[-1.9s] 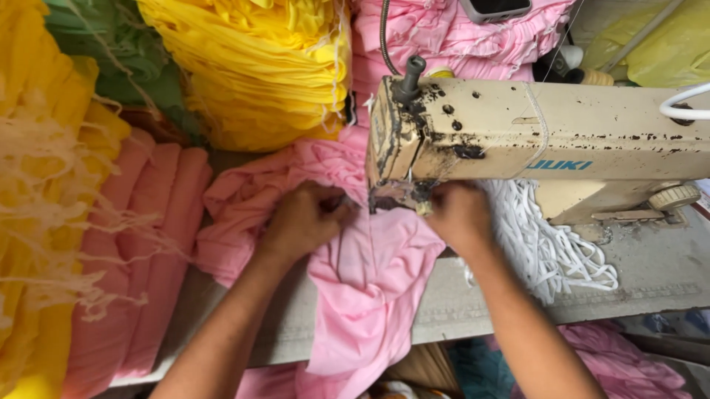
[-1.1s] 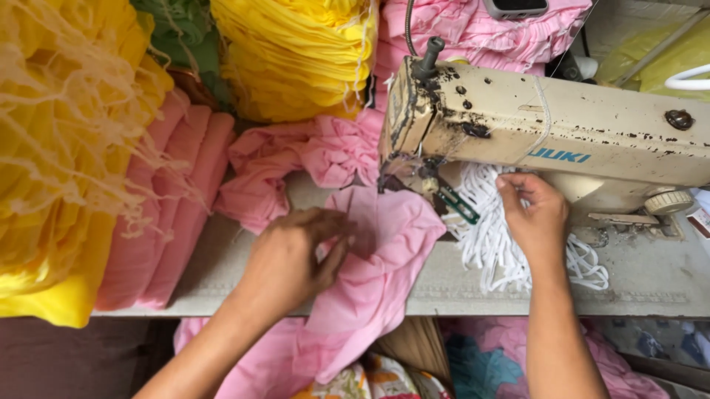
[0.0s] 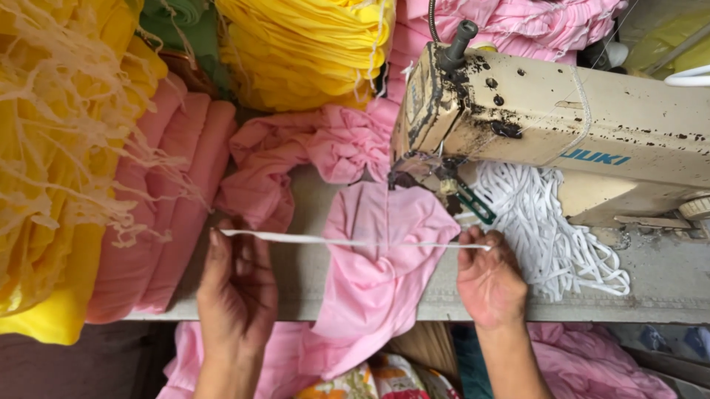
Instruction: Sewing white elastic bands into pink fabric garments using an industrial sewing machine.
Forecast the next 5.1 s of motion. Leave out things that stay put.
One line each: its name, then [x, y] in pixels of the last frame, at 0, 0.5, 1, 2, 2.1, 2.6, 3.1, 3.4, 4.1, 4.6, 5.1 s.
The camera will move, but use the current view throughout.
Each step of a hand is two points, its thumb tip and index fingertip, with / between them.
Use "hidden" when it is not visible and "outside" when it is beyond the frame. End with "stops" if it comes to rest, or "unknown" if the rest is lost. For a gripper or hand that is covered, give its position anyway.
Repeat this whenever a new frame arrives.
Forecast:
pink fabric garment: [377, 266] [377, 266] [377, 266] [384, 271] [386, 272] [382, 269] [379, 272] [390, 269] [378, 274] [341, 261] [336, 264]
white elastic band: [355, 243] [367, 317] [356, 304] [375, 255] [375, 255] [381, 228] [384, 228] [392, 221] [412, 203] [391, 209] [393, 204]
green thread snips: [474, 202] [474, 202] [474, 202] [474, 202] [474, 202] [474, 202] [474, 202] [474, 202] [480, 199] [440, 194] [461, 197]
left hand: [217, 237]/[224, 225] [369, 281]/[373, 243] [370, 257]/[385, 242] [384, 206]/[381, 192] [386, 208]/[384, 190] [373, 205]/[386, 195] [378, 198]/[388, 193] [416, 215]/[410, 174] [405, 216]/[407, 188] [389, 211]/[403, 206] [365, 242]/[379, 207]
right hand: [492, 256]/[486, 243] [387, 292]/[382, 283] [387, 269]/[376, 263] [400, 204]/[403, 188] [399, 202]/[397, 188] [422, 206]/[402, 203] [424, 205]/[401, 197] [597, 200]/[605, 206] [471, 202]/[475, 187] [434, 205]/[452, 199] [449, 210]/[462, 180]

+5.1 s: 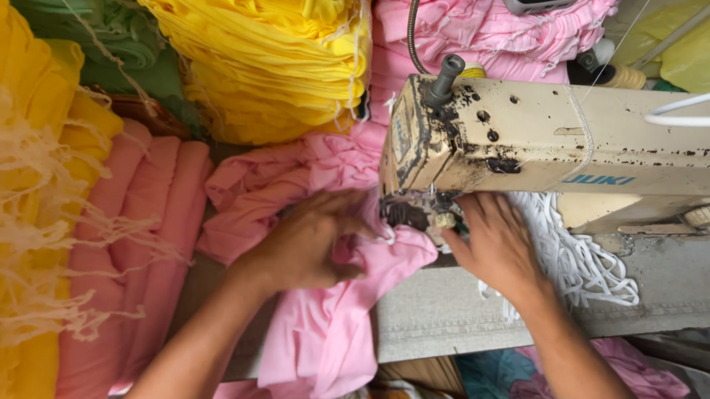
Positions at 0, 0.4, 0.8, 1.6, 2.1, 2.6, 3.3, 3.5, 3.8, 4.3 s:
pink fabric garment: [333, 299] [347, 273] [268, 285] [296, 303] [297, 303] [282, 298] [304, 264] [311, 253] [282, 284] [312, 300]
white elastic band: [387, 236] [391, 236] [380, 249] [361, 272] [362, 272] [375, 246] [370, 237] [362, 243] [375, 265] [396, 299]
green thread snips: [457, 216] [477, 230] stops
left hand: [361, 278]/[372, 239] [331, 338]/[339, 304] [391, 256]/[380, 233] outside/[400, 379] [375, 397]/[395, 385] [374, 304]/[394, 282] [337, 228]/[347, 215] [344, 272]/[347, 252] [421, 309]/[409, 283] outside/[406, 377]
right hand: [445, 230]/[456, 199] [410, 267]/[420, 246] [366, 368]/[370, 360] [404, 364]/[385, 350] [400, 369]/[382, 353] [396, 372]/[385, 371] [388, 242]/[380, 241] [386, 272]/[379, 247] [364, 384]/[378, 370] [409, 347]/[413, 288]

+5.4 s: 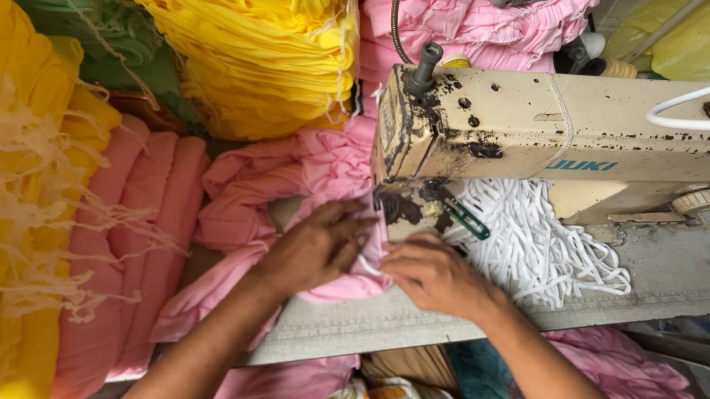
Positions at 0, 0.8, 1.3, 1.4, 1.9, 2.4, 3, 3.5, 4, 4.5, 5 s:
pink fabric garment: [288, 260] [294, 270] [302, 293] [303, 295] [288, 277] [277, 250] [267, 256] [293, 268] [307, 294] [289, 274] [283, 254]
white elastic band: [368, 266] [381, 279] [388, 286] [384, 282] [371, 334] [367, 265] [374, 270] [382, 274] hidden hidden hidden
left hand: [360, 241]/[371, 227] [375, 247]/[378, 217] [383, 375]/[400, 353] [390, 383]/[401, 360] [367, 307]/[390, 278] [360, 247]/[372, 228] [362, 272]/[350, 281] [389, 342]/[363, 325] outside/[399, 366] [370, 285]/[390, 261] [337, 242]/[360, 232]
right hand: [387, 275]/[374, 273] [368, 360]/[376, 358] [403, 345]/[396, 306] [401, 346]/[388, 336] [396, 350]/[386, 345] [387, 270]/[376, 268] [348, 346]/[351, 349] [396, 342]/[381, 353] [411, 356]/[390, 346] [396, 335]/[387, 334] [379, 253]/[372, 251]

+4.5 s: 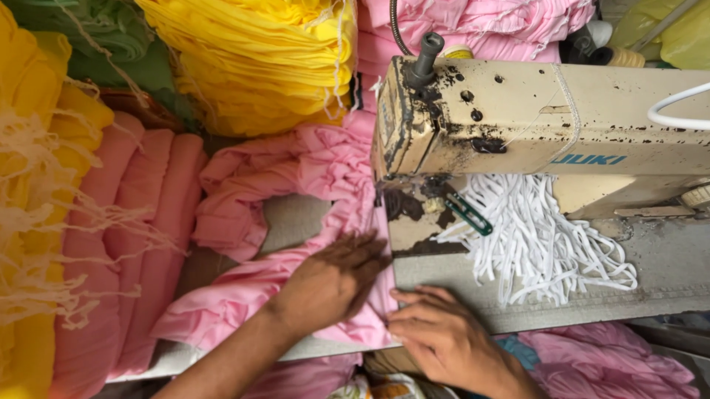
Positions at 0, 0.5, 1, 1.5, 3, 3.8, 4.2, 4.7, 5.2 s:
pink fabric garment: [288, 272] [282, 252] [290, 270] [296, 267] [275, 204] stops
pink fabric garment: hidden hidden hidden hidden hidden [256, 397] [252, 397] outside [398, 332]
left hand: [370, 282]/[391, 257] [337, 239]/[360, 228] [365, 286]/[367, 272] [357, 297]/[392, 265] [346, 198]/[353, 190] [344, 363]/[323, 356] [314, 366]/[312, 381] outside [377, 282]/[380, 269]
right hand: [397, 332]/[388, 331] [380, 250]/[373, 247] [391, 367]/[385, 365] [402, 374]/[395, 375] [347, 276]/[338, 225] [343, 393]/[336, 335] [319, 376]/[332, 371] outside [422, 258]/[425, 256]

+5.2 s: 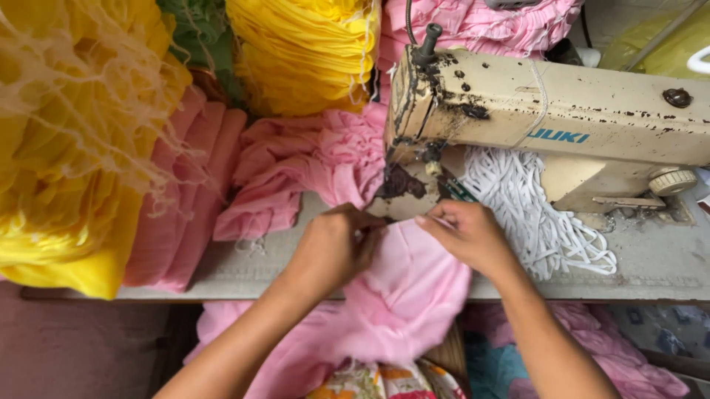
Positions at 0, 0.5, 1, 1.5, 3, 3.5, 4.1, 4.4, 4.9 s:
pink fabric garment: [394, 288] [381, 252] [380, 256] [377, 261] [377, 261] [377, 261] [381, 263] [383, 262] [382, 254]
white elastic band: hidden hidden [487, 183] [379, 257] [369, 296] [392, 245] [400, 260] stops
left hand: [378, 234]/[382, 225] [373, 173]/[376, 162] [371, 189]/[376, 180] [324, 279]/[343, 272] [370, 269]/[380, 237] [381, 188]/[383, 183] [378, 202]/[374, 186] [383, 206]/[386, 193] [378, 201]/[377, 171]
right hand: [419, 222]/[422, 223] [406, 175]/[422, 188] [467, 180]/[468, 171] [432, 248]/[423, 240] [375, 270]/[377, 256] [395, 194]/[392, 190] [393, 214]/[401, 201] [395, 211]/[395, 201] [393, 207]/[388, 199]

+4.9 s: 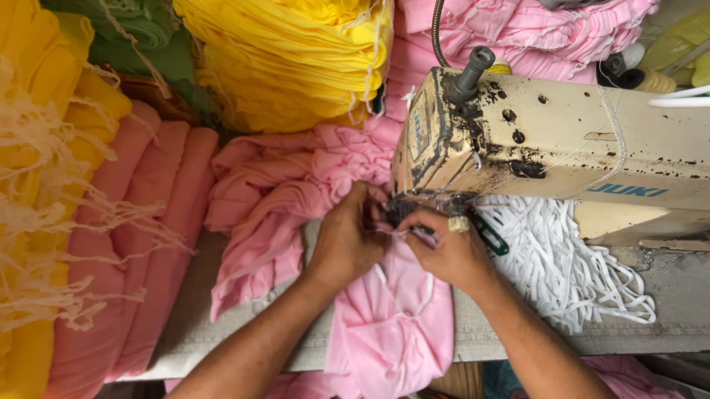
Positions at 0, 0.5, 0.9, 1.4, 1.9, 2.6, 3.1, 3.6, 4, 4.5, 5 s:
pink fabric garment: [390, 310] [391, 308] [390, 306] [398, 318] [403, 315] [347, 304] [341, 303] [345, 292] [281, 310] [313, 311] [298, 309]
white elastic band: [408, 304] [399, 276] [402, 274] [412, 254] [423, 232] [394, 244] [395, 242] [396, 267] [396, 286] [397, 309] [361, 245]
green thread snips: [489, 235] [489, 235] [489, 235] [489, 235] [489, 235] [441, 224] [461, 222] [487, 248] stops
left hand: [384, 236]/[383, 201] [372, 230]/[387, 221] [379, 221]/[385, 221] [436, 247]/[408, 195] [427, 249]/[410, 203] [392, 245]/[407, 235] [384, 266]/[396, 225] [284, 337]/[296, 292] [380, 293]/[382, 243] outside/[404, 395] [402, 334]/[346, 342]
right hand: [401, 239]/[395, 230] [423, 235]/[399, 230] [417, 230]/[394, 219] [662, 231]/[671, 223] [604, 232]/[606, 236] [436, 236]/[453, 218] [448, 227]/[464, 209] [398, 306]/[402, 305] [354, 385]/[355, 373] [407, 363]/[411, 313] [398, 376]/[388, 369]

